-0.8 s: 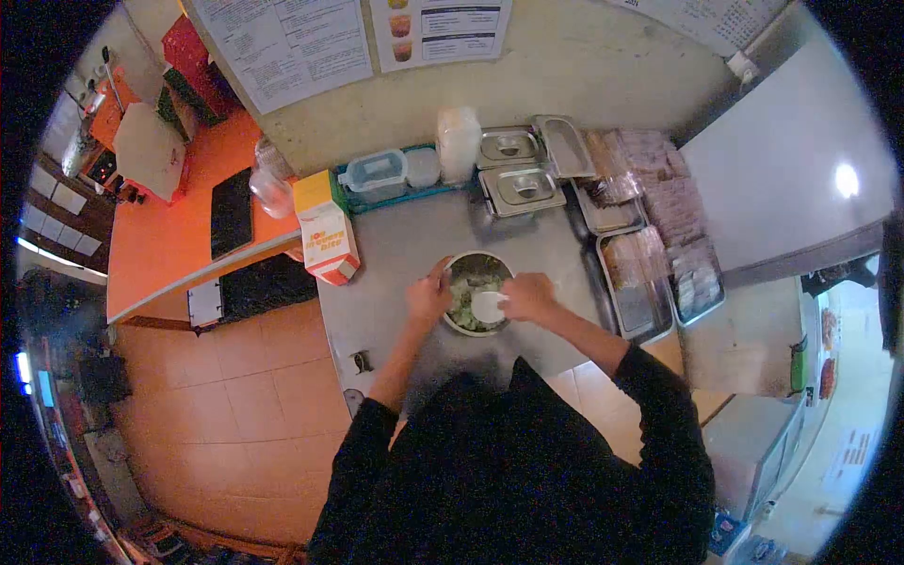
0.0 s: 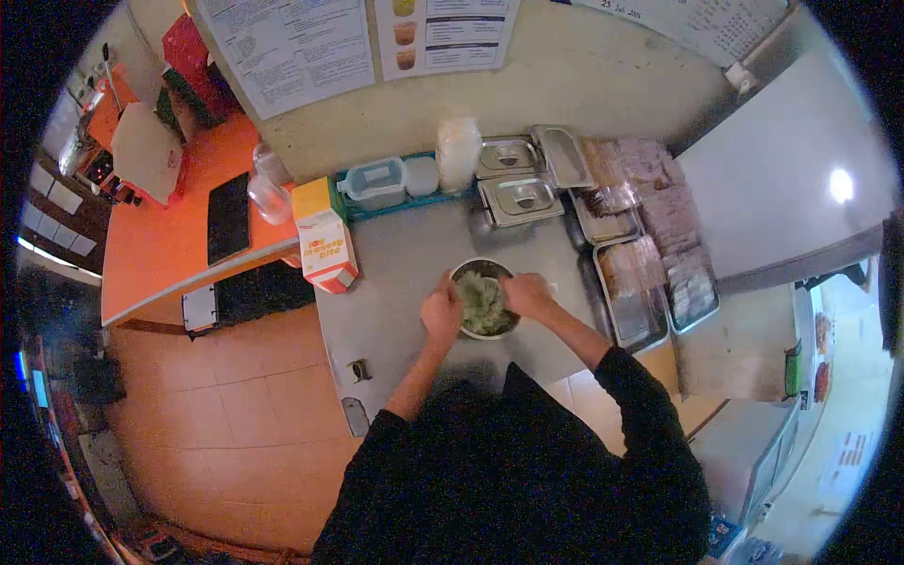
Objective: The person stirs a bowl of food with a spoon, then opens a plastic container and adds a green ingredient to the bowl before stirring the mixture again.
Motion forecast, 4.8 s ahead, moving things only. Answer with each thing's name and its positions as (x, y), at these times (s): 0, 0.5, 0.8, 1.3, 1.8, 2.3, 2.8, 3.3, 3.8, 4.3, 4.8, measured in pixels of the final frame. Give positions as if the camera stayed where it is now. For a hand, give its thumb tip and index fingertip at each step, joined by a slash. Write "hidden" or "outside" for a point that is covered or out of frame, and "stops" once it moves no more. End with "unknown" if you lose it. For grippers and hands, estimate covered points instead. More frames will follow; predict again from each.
white plastic rice spoon: (503, 294) (501, 316) (494, 311) (506, 278) (495, 322) (490, 307) (492, 277) (502, 341) (501, 316) (495, 315) (487, 281)
left hand: (455, 288)/(451, 272) (452, 290)/(449, 273) (455, 291)/(455, 273) (454, 293)/(445, 269) (449, 288)/(445, 270) (454, 291)/(453, 271) (463, 275)/(465, 257) (462, 293)/(460, 279) (443, 297)/(440, 291) (446, 294)/(439, 283) (454, 299)/(445, 282)
right hand: (510, 296)/(508, 284) (518, 325)/(509, 306) (500, 316)/(507, 307) (505, 287)/(511, 283) (515, 333)/(499, 308) (494, 313)/(504, 307) (500, 283)/(495, 266) (501, 334)/(497, 339) (511, 317)/(510, 327) (500, 316)/(505, 309) (491, 286)/(494, 286)

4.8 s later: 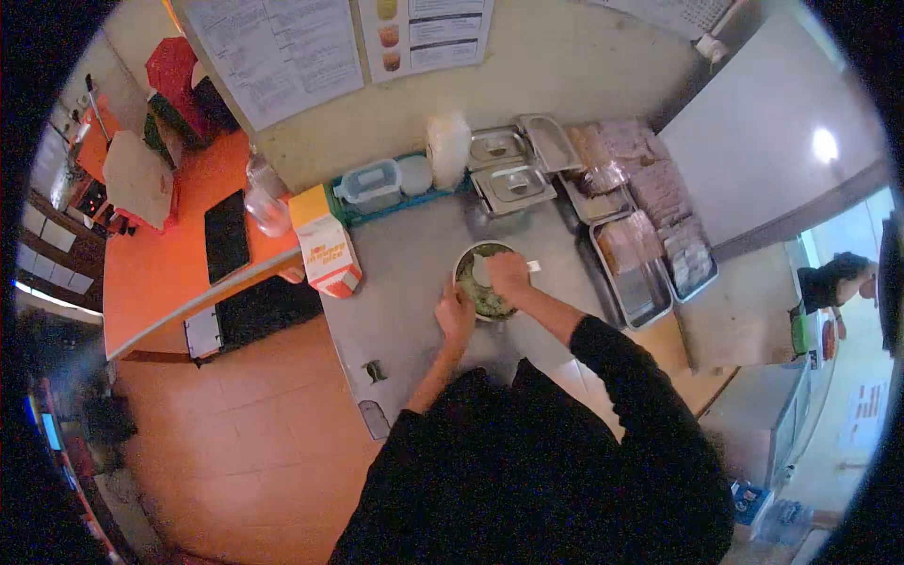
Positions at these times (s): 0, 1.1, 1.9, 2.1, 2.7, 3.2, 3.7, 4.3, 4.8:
round metal mixing bowl of green rice: (489, 282) (491, 284) (494, 285) (494, 281) (495, 282) (497, 295) (493, 302) stops
white plastic rice spoon: (490, 268) (502, 291) (486, 284) (499, 269) (493, 300) (498, 302) (517, 281) (505, 319) (504, 304)
left hand: (460, 289)/(449, 273) (459, 284)/(454, 270) (465, 291)/(455, 270) (465, 288)/(453, 268) (464, 277)/(459, 257) (466, 285)/(463, 267) (469, 276)/(471, 263) (483, 272)/(486, 267) (476, 271)/(477, 264)
right hand: (496, 272)/(498, 272) (510, 287)/(517, 279) (486, 288)/(491, 286) (506, 273)/(508, 271) (517, 315)/(489, 290) (503, 304)/(515, 293) (516, 286)/(520, 285) (527, 325)/(499, 311) (508, 307)/(514, 303)

